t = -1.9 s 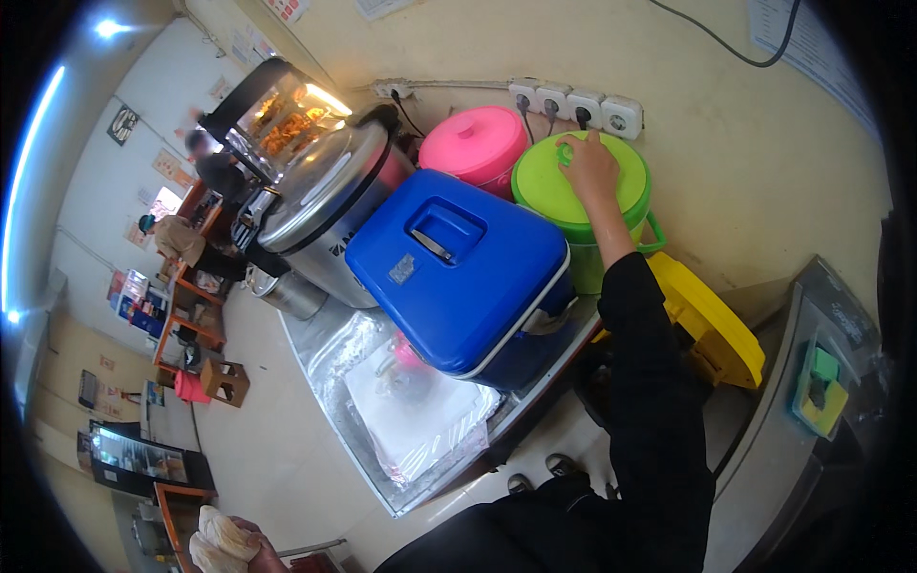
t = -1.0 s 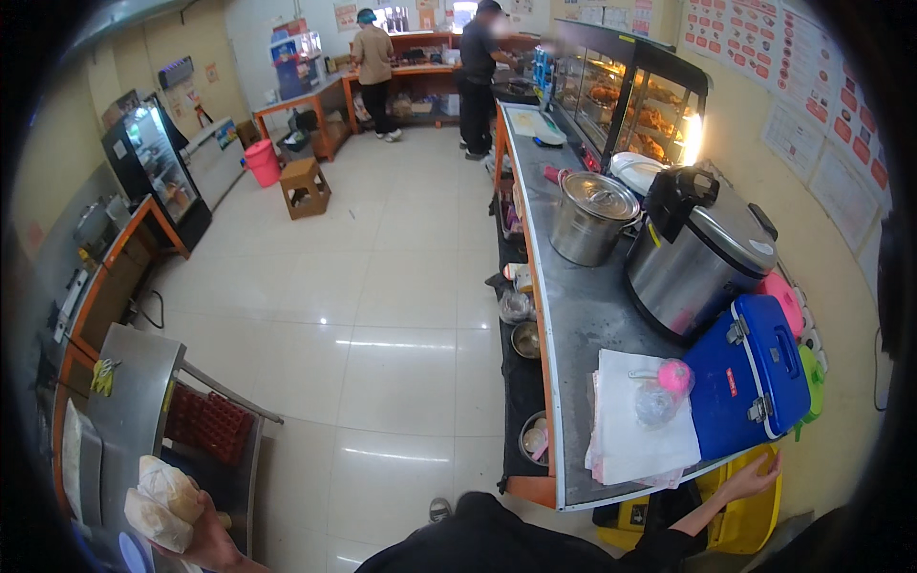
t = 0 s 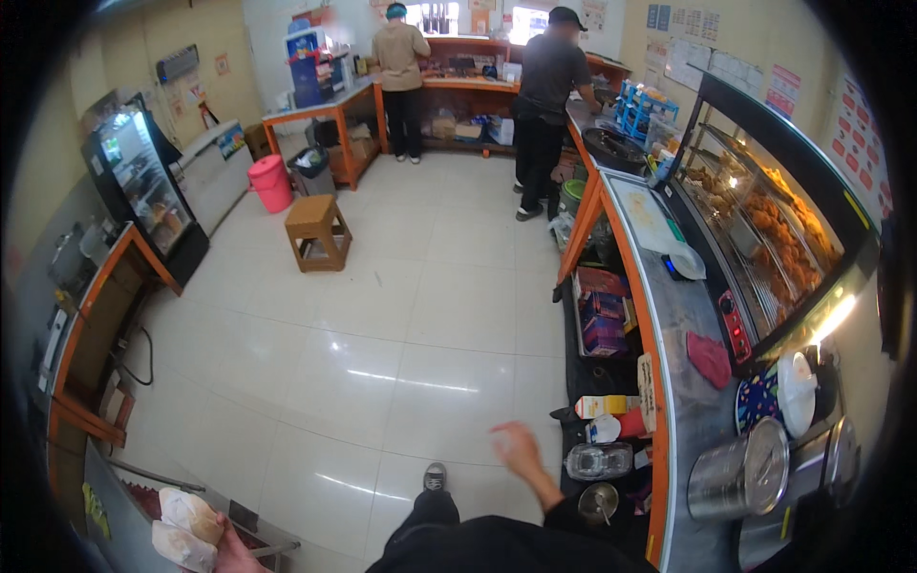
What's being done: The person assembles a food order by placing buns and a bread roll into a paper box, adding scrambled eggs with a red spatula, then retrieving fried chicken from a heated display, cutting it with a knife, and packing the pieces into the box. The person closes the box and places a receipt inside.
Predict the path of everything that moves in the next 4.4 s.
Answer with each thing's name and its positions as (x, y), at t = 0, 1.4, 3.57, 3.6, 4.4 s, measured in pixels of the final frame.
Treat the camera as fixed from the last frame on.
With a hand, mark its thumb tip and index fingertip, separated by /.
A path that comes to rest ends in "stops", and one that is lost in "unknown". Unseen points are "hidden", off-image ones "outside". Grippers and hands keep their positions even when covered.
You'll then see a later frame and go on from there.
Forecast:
paper-wrapped bun: (183, 547) (475, 105) (574, 96) stops
paper-wrapped bun: (192, 514) (477, 121) hidden hidden hidden
left hand: (186, 550)/(170, 515) (456, 105)/(460, 110) (572, 106)/(576, 114) (572, 106)/(576, 113) (590, 120)/(597, 122)
right hand: (505, 446)/(505, 437) (543, 217)/(542, 219) (611, 153)/(613, 157) (610, 151)/(612, 155) (594, 145)/(602, 150)

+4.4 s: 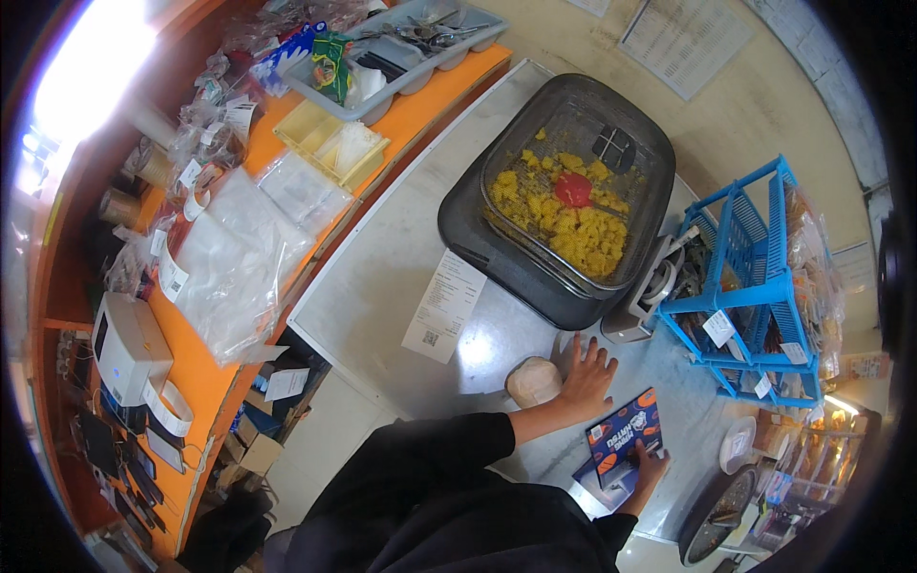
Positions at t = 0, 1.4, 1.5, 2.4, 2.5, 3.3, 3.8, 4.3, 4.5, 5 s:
paper-wrapped bun: (533, 382) (533, 382) (533, 382) (533, 382) (529, 382) (508, 414) stops
navy printed paper food box: (625, 434) (560, 489) (562, 450) (409, 401) (398, 400) (533, 390) (507, 405) (522, 409) stops
navy printed paper food box: (605, 487) (605, 487) (605, 487) (605, 487) (605, 487) (605, 487) (605, 487) (647, 469) (654, 473) (579, 515)
left hand: (608, 400)/(609, 361) (535, 454)/(550, 436) (536, 430)/(548, 399) (372, 414)/(353, 385) (361, 409)/(342, 376) (462, 402)/(473, 359) (466, 393)/(473, 350) (585, 530)/(606, 515) (633, 519)/(632, 507) (577, 498)/(568, 462)
right hand: (640, 441)/(664, 446) (636, 562)/(603, 514) (634, 546)/(629, 496) (523, 413)/(532, 390) (518, 397)/(531, 367) (493, 428)/(511, 390) (568, 468)/(581, 450) (641, 488)/(669, 488) (648, 507)/(667, 486) (609, 496)/(627, 460)

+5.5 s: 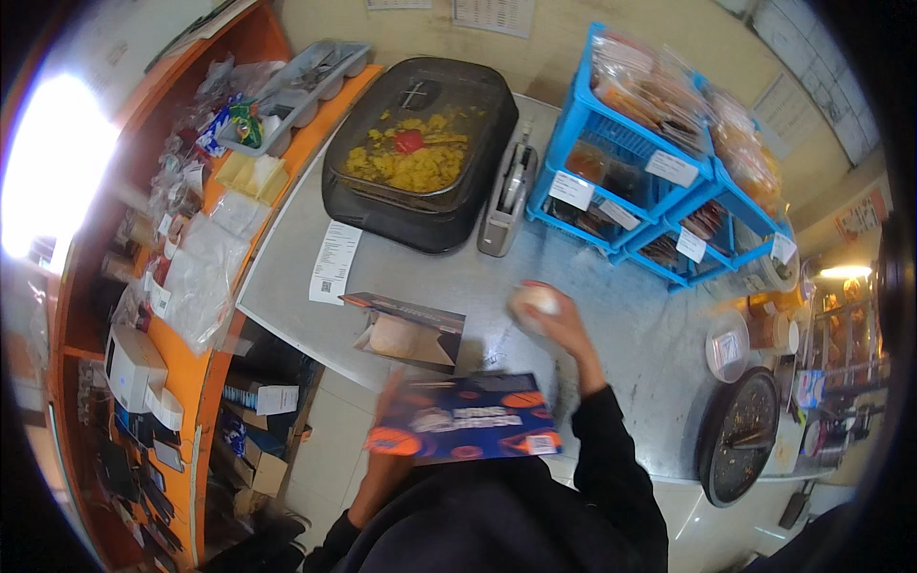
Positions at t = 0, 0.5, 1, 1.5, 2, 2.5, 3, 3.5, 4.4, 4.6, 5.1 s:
paper-wrapped bun: (534, 302) (605, 451) (539, 383) (562, 372) stops
navy printed paper food box: (466, 420) (567, 381) (567, 370) (566, 365) stops
small clear packet of greens: hidden hidden hidden hidden (751, 221) (778, 219) (810, 230) (808, 238) (603, 400) (521, 407) hidden
left hand: (423, 420)/(400, 376) (527, 369)/(541, 332) (520, 360)/(522, 331) (468, 386)/(448, 358) (507, 396)/(485, 366) (514, 403)/(494, 371) (591, 401)/(602, 378) (554, 410)/(556, 383) (547, 353)/(549, 335) (505, 374)/(500, 354) (414, 354)/(383, 324)
right hand: (529, 315)/(528, 288) (630, 446)/(615, 426) (546, 387)/(559, 383) (750, 240)/(759, 229) (742, 242)/(754, 227) (771, 221)/(784, 215) (797, 222)/(802, 225) (812, 249)/(810, 245) (598, 400)/(601, 392) (520, 405)/(523, 394) (408, 339)/(403, 319)

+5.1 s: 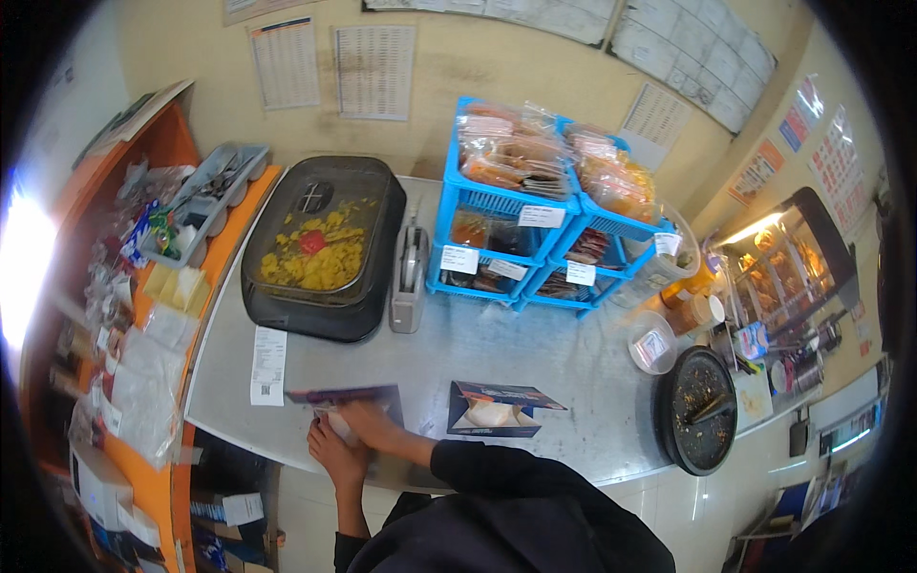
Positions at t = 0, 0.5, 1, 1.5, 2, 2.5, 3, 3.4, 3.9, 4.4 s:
navy printed paper food box: (351, 411) (379, 416) (374, 418) (374, 418) (374, 418) (374, 418) (374, 418) (393, 405) (395, 421) (366, 420)
orange sauce packet: hidden hidden (629, 172) (611, 189) (617, 191) (513, 421) hidden hidden hidden hidden
left hand: (358, 437)/(323, 415) (370, 433)/(344, 425) (496, 435)/(490, 420) (492, 418)/(485, 400) (494, 427)/(492, 405) (495, 422)/(485, 402) (460, 440)/(448, 416) (380, 430)/(358, 411) (379, 443)/(354, 418) (327, 430)/(304, 414)
right hand: (349, 424)/(339, 407) (612, 204)/(625, 189) (628, 175)/(635, 166) (611, 189)/(618, 182) (625, 174)/(636, 173) (533, 415)/(523, 407) (491, 431)/(478, 406) (357, 417)/(352, 405) (338, 429)/(339, 408) (611, 271)/(603, 261)

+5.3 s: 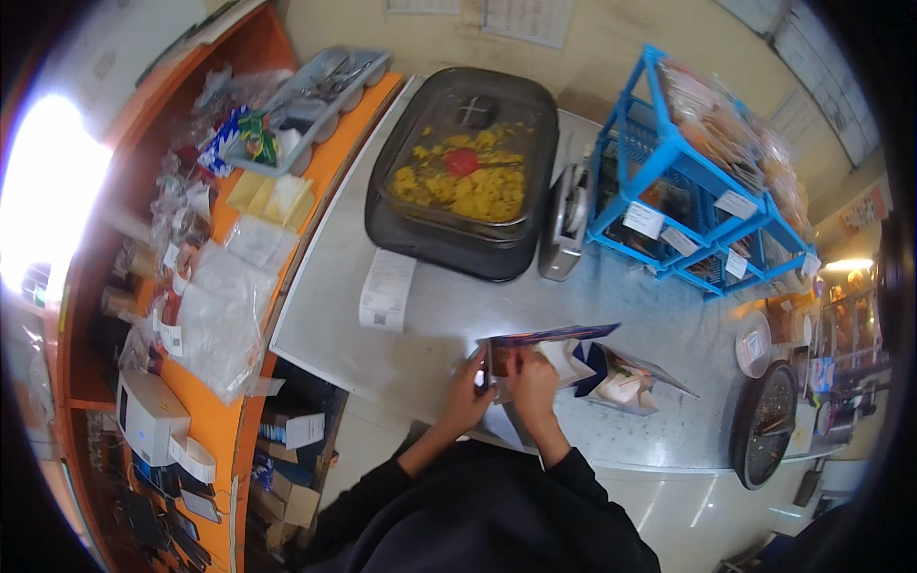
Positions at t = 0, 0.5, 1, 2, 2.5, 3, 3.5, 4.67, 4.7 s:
smoky transparent food warmer lid: (467, 150) (467, 150) (473, 158) (491, 41) stops
red scoop with metal handle: (461, 162) (461, 162) (461, 162) (469, 153) (421, 199) (433, 176) (516, 236) (521, 404) (519, 403)
left hand: (492, 388)/(481, 346) (471, 384)/(469, 351) (363, 195)/(375, 211) (427, 225)/(392, 153) (433, 227)/(387, 157) (435, 226)/(376, 158) (440, 414)/(461, 407) (483, 406)/(495, 390) (483, 408)/(496, 390)
right hand: (512, 355)/(518, 352) (541, 378)/(549, 379) (546, 266)/(553, 274) (512, 190)/(500, 173) (428, 239)/(430, 224) (455, 184)/(455, 199) (571, 295)/(550, 296) (500, 447)/(515, 427) (499, 447)/(514, 426)

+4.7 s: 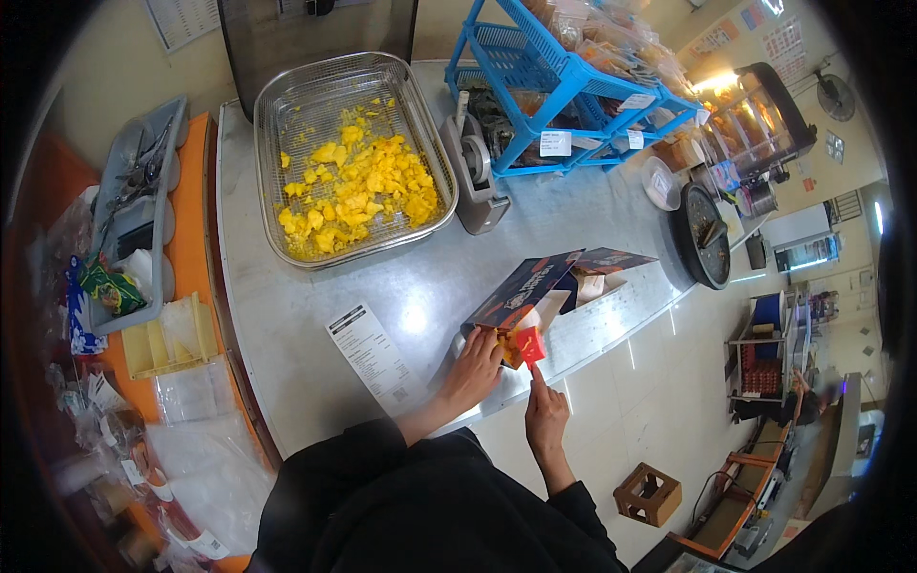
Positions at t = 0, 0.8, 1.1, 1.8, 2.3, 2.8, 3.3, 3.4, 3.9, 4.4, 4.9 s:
navy printed paper food box: (603, 274) (603, 274) (603, 274) (603, 274) (603, 274) (603, 274) (603, 274) (603, 274) (609, 262) (616, 257) (607, 251)
red scoop with metal handle: (529, 345) (376, 179) (334, 188) (317, 226) (314, 220) (330, 226) (546, 198) (617, 243) (610, 294) (568, 290) (577, 289)
white paper receipt: (375, 360) (375, 360) (375, 360) (375, 360) (389, 371) (362, 344) stops
left hand: (497, 368)/(497, 348) (365, 270)/(273, 236) (366, 256)/(271, 229) (357, 258)/(267, 230) (420, 392)/(410, 380) (365, 348)/(359, 342) (483, 413)/(488, 412) (528, 421)/(543, 411) (554, 308)/(564, 289) (553, 314)/(560, 283) (551, 312)/(559, 296)
right hand: (535, 387)/(536, 364) (394, 218)/(390, 207) (366, 222)/(355, 207) (322, 234)/(340, 243) (342, 238)/(343, 233) (352, 210)/(353, 234) (603, 234)/(566, 243) (660, 284)/(626, 285) (630, 326)/(607, 319) (567, 332)/(577, 303) (581, 330)/(585, 307)

